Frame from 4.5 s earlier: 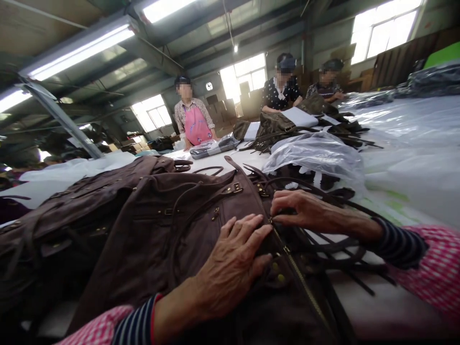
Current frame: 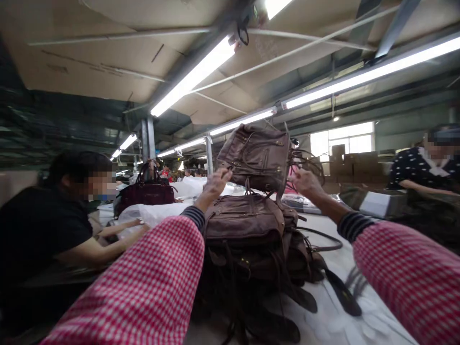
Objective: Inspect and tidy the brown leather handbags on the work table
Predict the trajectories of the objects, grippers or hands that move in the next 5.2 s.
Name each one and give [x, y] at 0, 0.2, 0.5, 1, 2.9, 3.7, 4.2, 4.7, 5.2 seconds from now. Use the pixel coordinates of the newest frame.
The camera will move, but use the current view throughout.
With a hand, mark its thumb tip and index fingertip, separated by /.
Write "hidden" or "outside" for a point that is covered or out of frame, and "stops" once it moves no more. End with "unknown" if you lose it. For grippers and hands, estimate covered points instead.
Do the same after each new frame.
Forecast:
brown leather handbag: hidden [241, 213] [238, 219] [237, 223] [301, 226] stops
brown leather handbag: hidden hidden hidden hidden hidden outside [333, 333] outside outside

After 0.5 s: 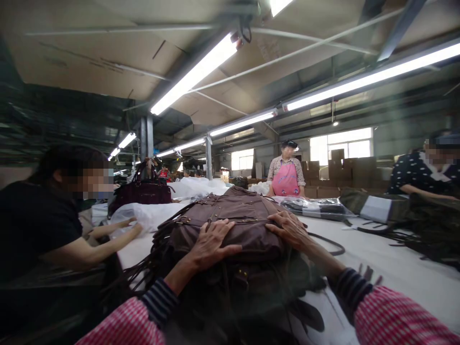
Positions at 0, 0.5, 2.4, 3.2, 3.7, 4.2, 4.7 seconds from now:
brown leather handbag: [236, 220] [235, 224] [305, 227] stops
left hand: [240, 247]/[236, 225] [247, 222]/[242, 225] unknown
right hand: [268, 225]/[267, 220] [293, 280]/[292, 251] unknown

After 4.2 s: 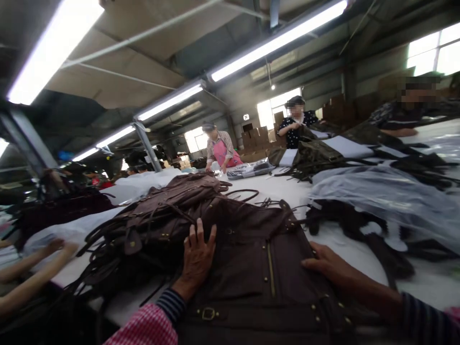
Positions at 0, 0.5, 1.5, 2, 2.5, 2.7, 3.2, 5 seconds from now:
brown leather handbag: [248, 268] [254, 285] [255, 291] [256, 281] [261, 274] [259, 273] [258, 264] [247, 251]
left hand: [208, 238]/[211, 223] [225, 243]/[225, 243] [218, 220]/[217, 216] [297, 233]/[302, 215] [279, 223]/[280, 218] [258, 231]/[258, 225] [271, 207]/[265, 210] [274, 183]/[272, 193]
right hand: [303, 262]/[290, 250] [301, 251]/[299, 256] [306, 255]/[297, 248] [304, 254]/[295, 247] [340, 208]/[331, 207] [344, 198]/[339, 201] [297, 248]/[294, 245] [283, 193]/[285, 197]

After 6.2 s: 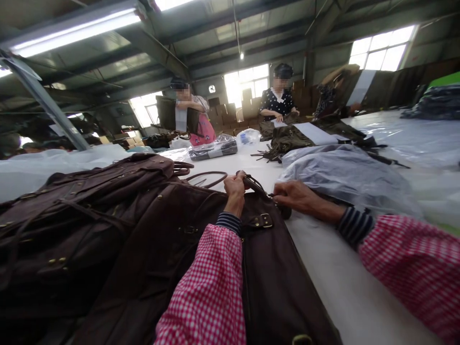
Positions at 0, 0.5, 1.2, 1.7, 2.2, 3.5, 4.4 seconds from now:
brown leather handbag: [208, 264] [210, 262] [212, 267] [221, 299] [219, 296] [207, 306] [201, 306]
left hand: [244, 172]/[247, 179] [263, 190]/[261, 190] [260, 185]/[260, 183] [282, 240]/[296, 241] [282, 253]/[292, 257] [234, 266]/[239, 268] [255, 274]/[250, 276]
right hand: [276, 198]/[278, 201] [268, 190]/[270, 192] [310, 284]/[320, 294] [319, 293]/[326, 297] [317, 266]/[319, 275] [252, 240]/[250, 237] [261, 239]/[255, 237]

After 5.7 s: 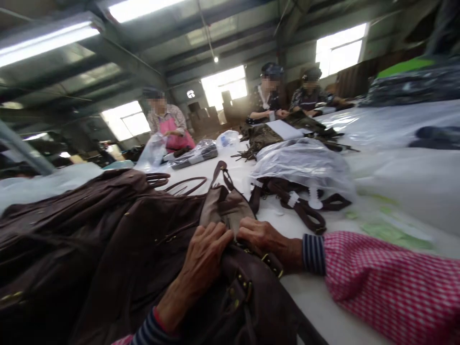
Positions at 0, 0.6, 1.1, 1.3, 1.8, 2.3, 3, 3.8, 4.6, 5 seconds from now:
brown leather handbag: [194, 273] [192, 245] [196, 239] [193, 242] [192, 246] [189, 247] [186, 280] [188, 276] [183, 281] [185, 280]
small green paper tag: hidden hidden hidden hidden [372, 207] [396, 194] [231, 231] hidden hidden hidden
left hand: [231, 248]/[232, 247] [222, 239]/[231, 246] [221, 241]/[232, 243] [222, 244]/[232, 245] [219, 242]/[233, 245] [218, 244]/[233, 246] [225, 245]/[228, 246] [221, 241]/[227, 244] [218, 250]/[225, 256] [213, 253]/[224, 256]
right hand: [238, 246]/[243, 247] [373, 203]/[375, 210] [389, 211]/[379, 209] [394, 216]/[391, 215] [395, 218]/[385, 214] [410, 199]/[413, 197] [234, 231]/[233, 229] [233, 232]/[231, 231] [245, 234]/[235, 229] [245, 247]/[246, 246]

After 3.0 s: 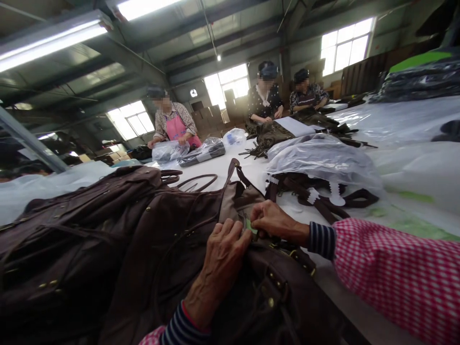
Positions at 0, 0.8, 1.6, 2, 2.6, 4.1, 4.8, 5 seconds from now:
brown leather handbag: [208, 273] [211, 269] [207, 273] [209, 273] [214, 269] [207, 261] [215, 236] [214, 235]
left hand: [245, 239]/[248, 240] [244, 235]/[248, 238] [239, 243]/[246, 249] [234, 247]/[246, 250] [246, 245]/[253, 239] [244, 218]/[245, 218] [241, 210]/[241, 212] [241, 210]/[240, 211]
right hand: [253, 226]/[251, 223] [250, 226]/[249, 225] [264, 228]/[254, 224] [265, 242]/[267, 240] [261, 242]/[261, 244] [278, 210]/[266, 208] [423, 247]/[409, 244] [440, 233]/[441, 237]

